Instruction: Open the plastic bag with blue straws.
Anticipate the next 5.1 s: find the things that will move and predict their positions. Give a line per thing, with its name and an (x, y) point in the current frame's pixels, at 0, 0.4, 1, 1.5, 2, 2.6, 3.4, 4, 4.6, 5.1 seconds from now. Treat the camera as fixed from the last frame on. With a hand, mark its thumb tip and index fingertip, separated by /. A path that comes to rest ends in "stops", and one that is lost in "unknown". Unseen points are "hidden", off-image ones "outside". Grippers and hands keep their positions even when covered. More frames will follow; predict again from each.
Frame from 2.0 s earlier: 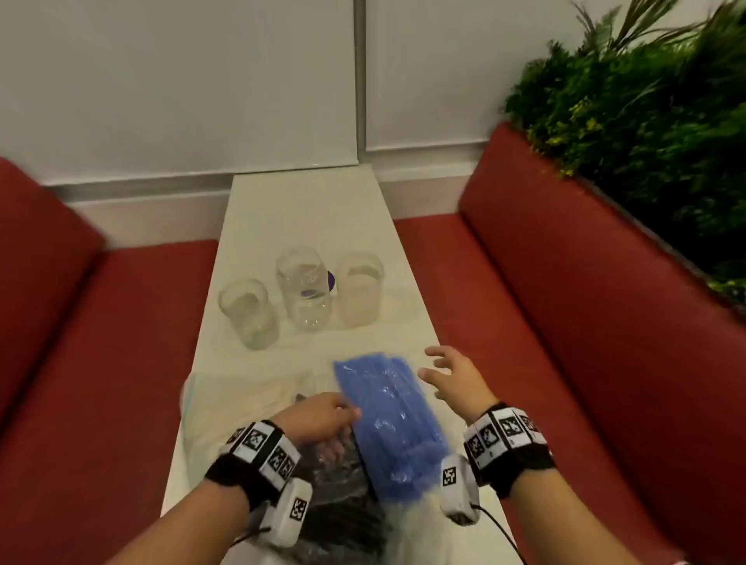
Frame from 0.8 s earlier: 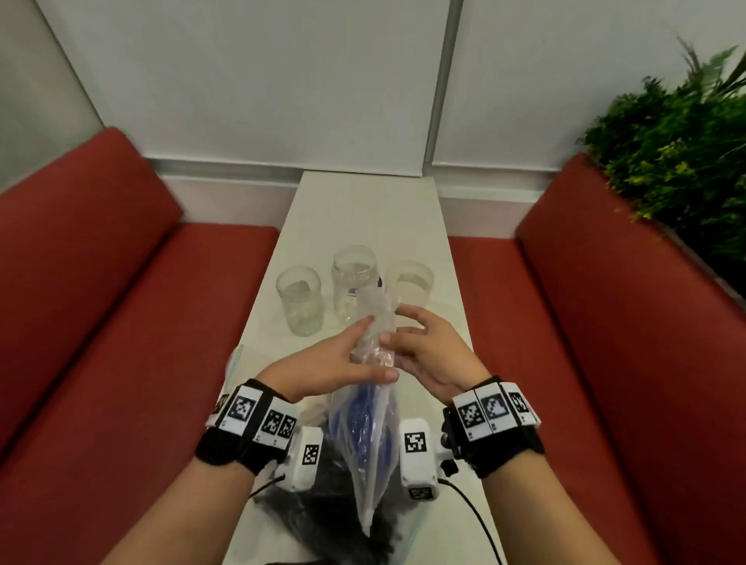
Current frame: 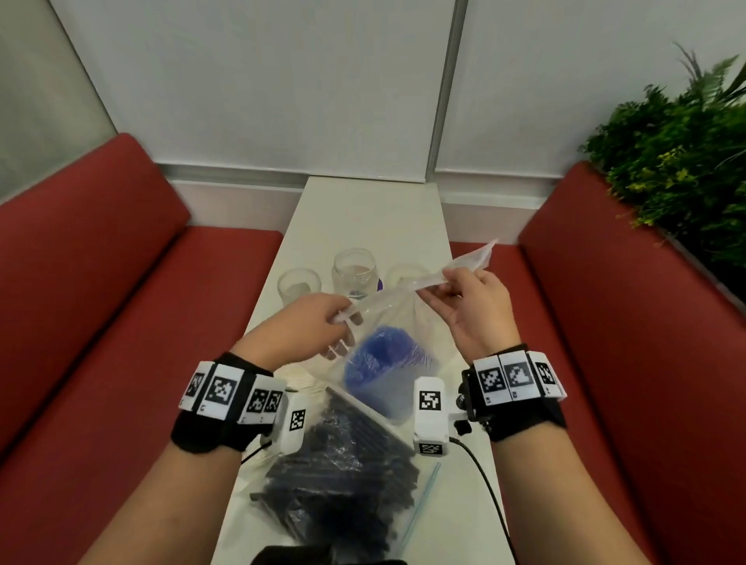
clear plastic bag of blue straws: (389, 350) (385, 345) (381, 347) (383, 338) (385, 332) (376, 339) (399, 378) (394, 349) (388, 364) (395, 362)
left hand: (338, 327)/(357, 323) (389, 274)/(391, 275) (358, 266)/(359, 277) (313, 257)/(317, 268) (305, 255)/(309, 263) (329, 259)/(334, 268) (400, 274)/(404, 282) (356, 293)/(361, 301) (355, 317)/(366, 325) (369, 324)/(399, 286)
right hand: (442, 274)/(450, 268) (385, 276)/(376, 259) (362, 256)/(360, 262) (448, 272)/(448, 276) (510, 282)/(510, 291) (407, 301)/(403, 308) (397, 282)/(404, 293) (436, 306)/(423, 308) (416, 316)/(409, 340) (433, 304)/(428, 323)

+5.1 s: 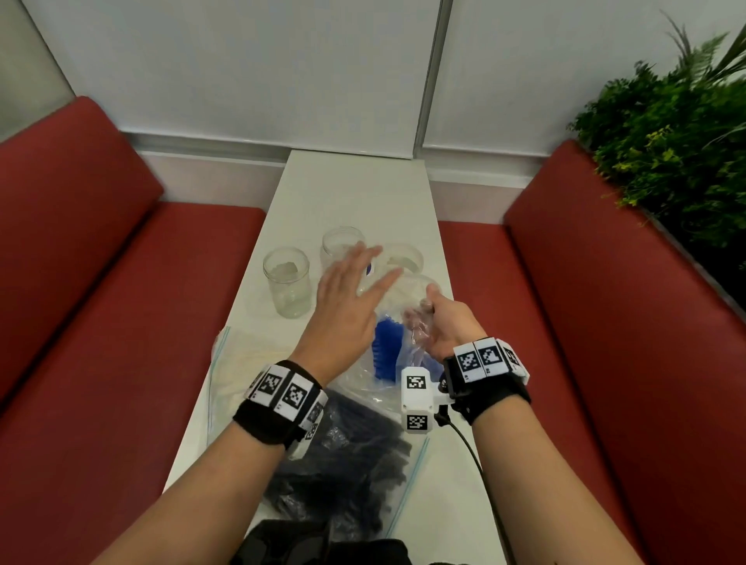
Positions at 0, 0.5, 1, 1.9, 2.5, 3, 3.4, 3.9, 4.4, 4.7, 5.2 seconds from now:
clear plastic bag of blue straws: (392, 345) (392, 360) (394, 327) (397, 339) (391, 351) (397, 335) (388, 329) (386, 334) (377, 336) (371, 342) (371, 327)
left hand: (364, 307)/(396, 267) (368, 300)/(374, 310) (354, 308)/(365, 304) (397, 318)/(382, 286) (360, 306)/(372, 309) (357, 316)/(369, 315) (345, 316)/(344, 269) (369, 288)/(368, 295) (338, 305)/(346, 276) (318, 310)/(335, 299) (335, 308)/(341, 268)
right hand: (429, 285)/(424, 305) (383, 320)/(403, 313) (452, 315)/(438, 314) (424, 298)/(418, 309) (415, 319)/(416, 314) (446, 338)/(444, 327) (432, 330)/(422, 320) (408, 304)/(395, 309) (398, 293)/(395, 321) (392, 288)/(407, 299) (397, 307)/(399, 287)

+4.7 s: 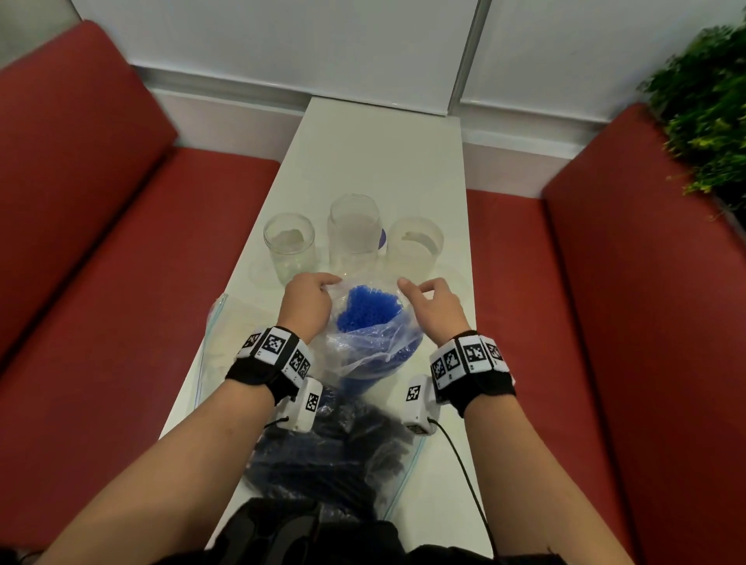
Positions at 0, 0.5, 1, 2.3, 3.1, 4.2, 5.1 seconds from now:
clear plastic bag of blue straws: (371, 333) (373, 317) (385, 324) (402, 312) (399, 320) (393, 331) (390, 332)
left hand: (315, 292)/(336, 280) (333, 292)/(344, 246) (324, 314)/(345, 282) (378, 329)/(363, 268) (361, 334)/(386, 280) (357, 340)/(393, 288) (358, 315)/(369, 297)
right hand: (401, 277)/(417, 288) (404, 299)/(410, 274) (426, 301)/(421, 324) (408, 319)/(407, 298) (424, 340)/(424, 288) (428, 310)/(399, 276) (416, 320)/(420, 300)

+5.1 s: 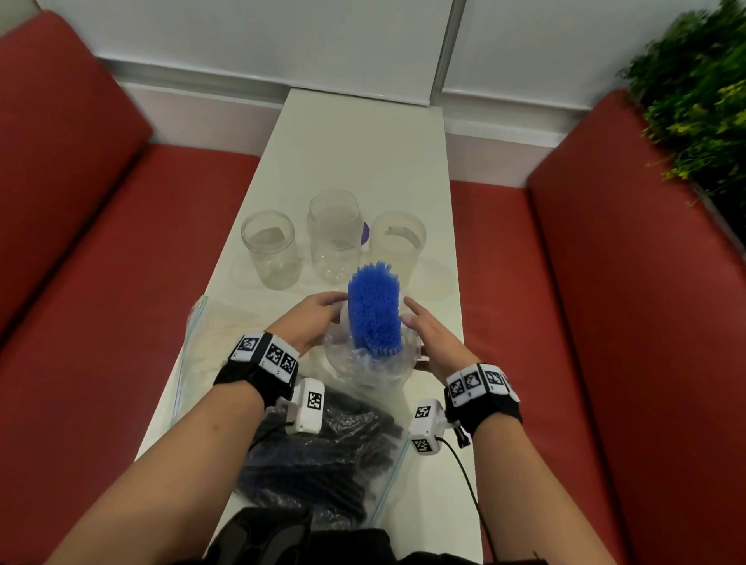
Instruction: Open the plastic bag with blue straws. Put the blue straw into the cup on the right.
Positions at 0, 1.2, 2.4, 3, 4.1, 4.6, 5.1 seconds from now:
clear plastic bag of blue straws: (373, 332) (362, 340) (370, 329) (380, 323) (379, 315) (378, 319) (374, 335)
bunch of blue straws: hidden (398, 314) (418, 305) (467, 136) (393, 228) (387, 236) (387, 236)
left hand: (340, 316)/(351, 296) (335, 333)/(347, 332) (330, 303)/(343, 307) (339, 287)/(354, 292) (340, 282)/(353, 287) (340, 286)/(352, 293) (342, 300)/(354, 309)
right hand: (398, 319)/(402, 298) (378, 317)/(387, 298) (394, 295)/(403, 288) (424, 109)/(439, 137) (386, 213)/(384, 197) (388, 193)/(398, 165) (395, 327)/(385, 297)

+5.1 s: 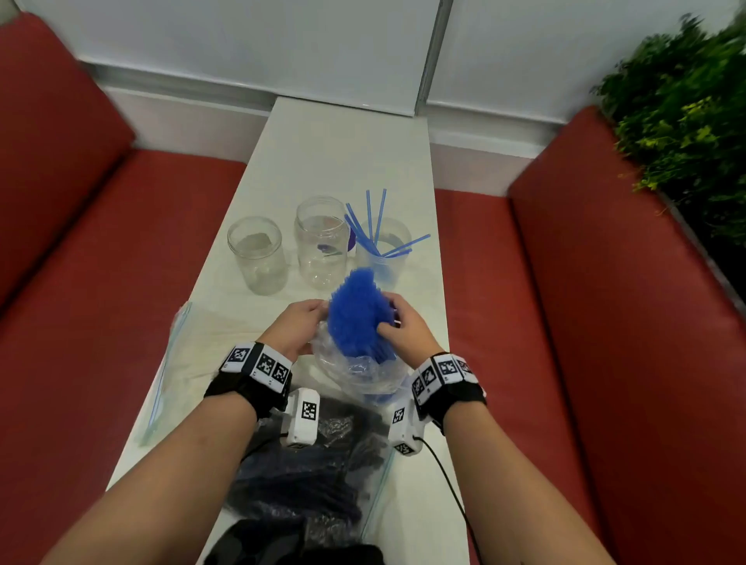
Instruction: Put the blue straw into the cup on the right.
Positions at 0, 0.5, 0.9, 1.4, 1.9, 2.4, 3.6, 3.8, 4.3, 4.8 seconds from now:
bunch of blue straws: hidden (386, 313) (395, 303) (399, 273) (427, 207) (417, 160) (391, 242) stops
left hand: (329, 303)/(341, 312) (326, 310)/(339, 315) (324, 309)/(336, 313) (326, 304)/(338, 307) (328, 297)/(341, 301) (328, 289)/(341, 294) (323, 286)/(337, 292) (327, 292)/(343, 299) (325, 308)/(338, 312) (321, 309)/(335, 312)
right hand: (382, 329)/(372, 299) (380, 329)/(375, 303) (378, 296)/(381, 290) (376, 249)/(383, 256) (401, 155)/(409, 178) (398, 115)/(412, 133) (392, 186)/(389, 172) (389, 264)/(389, 234) (367, 311)/(369, 299) (382, 312)/(380, 303)

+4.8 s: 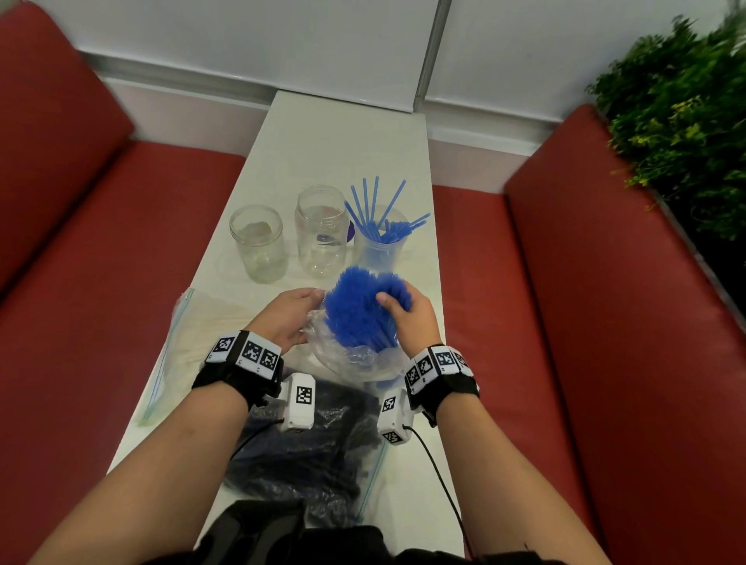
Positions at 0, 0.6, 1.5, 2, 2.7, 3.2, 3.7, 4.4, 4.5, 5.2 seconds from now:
clear plastic bag of blue straws: (359, 333) (359, 325) (363, 319) (362, 318) (360, 318) (360, 318) (357, 331) (353, 329) (353, 328) (363, 322)
bunch of blue straws: (393, 296) (404, 260) (401, 180) (387, 227) stops
bunch of blue straws: hidden hidden hidden hidden hidden hidden (394, 294) (390, 281) (388, 283) (393, 148)
left hand: (322, 293)/(336, 297) (326, 285)/(339, 290) (327, 279)/(340, 286) (324, 278)/(339, 284) (323, 280)/(337, 286) (331, 282)/(342, 289) (327, 285)/(343, 292) (323, 286)/(337, 292) (324, 287)/(338, 293) (323, 280)/(337, 286)
right hand: (381, 296)/(379, 288) (389, 205)/(397, 217) (389, 137)/(393, 141) (394, 163)/(396, 140) (400, 190)/(424, 186) (394, 288)/(387, 262) (382, 293)/(383, 290) (377, 268)/(373, 266) (373, 266)/(370, 274) (387, 108)/(386, 129)

